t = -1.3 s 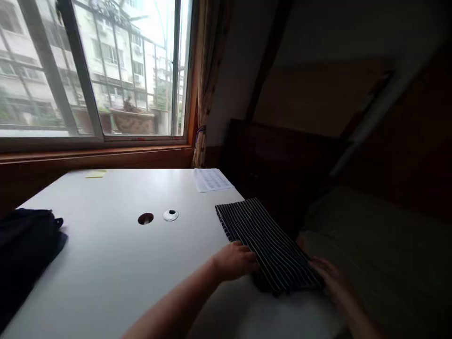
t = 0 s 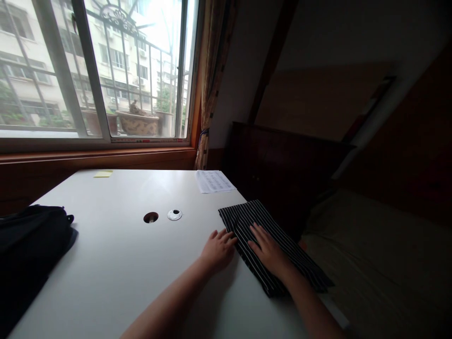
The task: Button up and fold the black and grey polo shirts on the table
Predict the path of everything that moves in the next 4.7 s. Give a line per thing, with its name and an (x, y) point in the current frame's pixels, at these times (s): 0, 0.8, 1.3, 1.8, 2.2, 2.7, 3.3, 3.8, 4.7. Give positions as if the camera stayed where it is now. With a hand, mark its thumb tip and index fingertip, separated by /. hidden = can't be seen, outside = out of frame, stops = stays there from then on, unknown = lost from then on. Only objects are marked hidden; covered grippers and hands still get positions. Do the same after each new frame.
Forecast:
black polo shirt: (30, 250) (30, 250) (30, 250) (30, 250) (30, 250) (30, 250) (30, 250) (30, 250) outside
left hand: (235, 249)/(239, 239) (168, 287)/(182, 270) (169, 286)/(183, 269) (169, 285)/(183, 267) (169, 284)/(183, 267) (169, 284)/(183, 267) (169, 284)/(183, 267) (170, 281)/(182, 267) (12, 258)/(2, 253)
right hand: (249, 242)/(249, 227) (218, 220)/(225, 210) (207, 232)/(209, 220) (245, 249)/(247, 233) (240, 279)/(240, 258) (282, 262)/(278, 253) (255, 254)/(255, 239) (205, 244)/(207, 231) (208, 245)/(208, 234)

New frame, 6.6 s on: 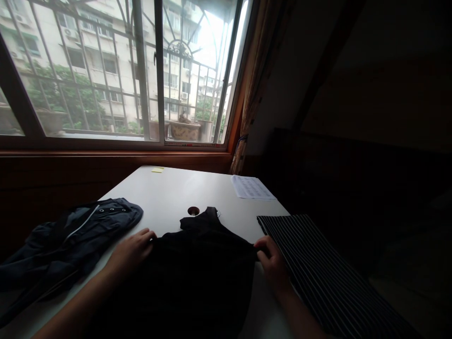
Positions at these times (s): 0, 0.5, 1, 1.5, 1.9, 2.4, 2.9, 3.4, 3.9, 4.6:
black polo shirt: (187, 282) (176, 289) (166, 278) (174, 285) (173, 274) (178, 268) (182, 265) (178, 255) (188, 255) (184, 251)
left hand: (151, 242)/(157, 242) (174, 252)/(178, 243) (201, 287)/(205, 285) (186, 258)/(190, 259) (191, 279)/(189, 285) (184, 317)/(183, 310) (166, 246)/(171, 242) (156, 227)/(157, 220) (172, 252)/(184, 242) (153, 237)/(154, 223)
right hand: (261, 252)/(257, 251) (237, 259)/(233, 249) (235, 263)/(233, 257) (235, 263)/(234, 267) (239, 249)/(234, 237) (227, 231)/(219, 220) (243, 222)/(243, 219) (241, 222)/(239, 216) (240, 219)/(235, 221) (248, 215)/(238, 210)

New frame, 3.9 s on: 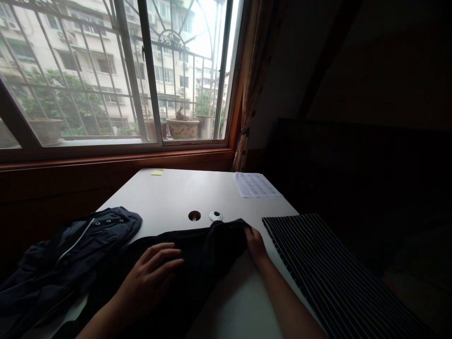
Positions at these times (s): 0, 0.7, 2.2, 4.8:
black polo shirt: (184, 278) (179, 273) (174, 276) (203, 267)
left hand: (170, 270)/(182, 258) (151, 250)/(152, 234) (162, 253)/(164, 254) (130, 167)/(131, 166)
right hand: (243, 225)/(238, 226) (251, 222)/(240, 216) (238, 251)/(221, 239) (284, 173)/(286, 169)

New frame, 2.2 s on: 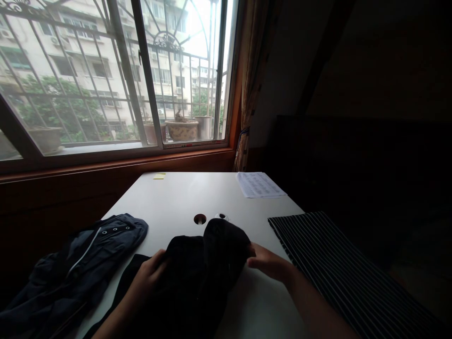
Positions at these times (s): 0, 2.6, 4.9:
black polo shirt: (185, 284) (214, 277) (205, 319)
left hand: (171, 260)/(172, 260) (134, 175)/(135, 174) unknown
right hand: (249, 256)/(230, 244) (290, 174)/(292, 170) outside

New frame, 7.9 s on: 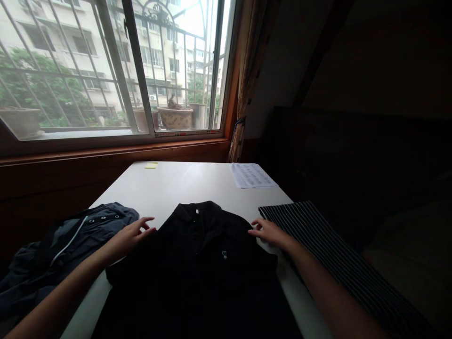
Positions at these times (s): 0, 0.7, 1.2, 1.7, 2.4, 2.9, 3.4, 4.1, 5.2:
left hand: (154, 230)/(156, 221) (144, 242)/(146, 248) (149, 241)/(153, 226) (96, 240)/(98, 228) (176, 248)/(183, 240) (178, 231)/(181, 219) (156, 227)/(156, 226) (164, 222)/(169, 222) (176, 227)/(179, 216)
right hand: (248, 231)/(250, 227) (244, 232)/(242, 235) (244, 252)/(239, 229) (274, 227)/(274, 221) (239, 240)/(237, 238) (216, 230)/(216, 217) (227, 217)/(226, 213) (226, 218)/(225, 216) (220, 227)/(218, 216)

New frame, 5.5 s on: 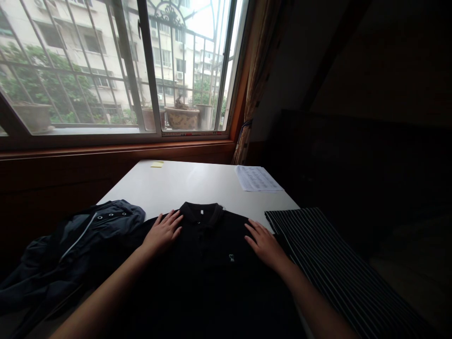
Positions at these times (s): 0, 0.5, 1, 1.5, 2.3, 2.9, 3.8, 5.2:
left hand: (181, 229)/(184, 216) (177, 229)/(181, 216) (180, 217)/(181, 215) (218, 207)/(212, 198) (215, 205)/(217, 202) (226, 214)/(231, 209) (181, 227)/(181, 215) (182, 228)/(180, 216)
right hand: (248, 237)/(245, 224) (274, 244)/(276, 242) (277, 238)/(276, 237) (277, 235)/(272, 226) (237, 243)/(239, 228) unknown

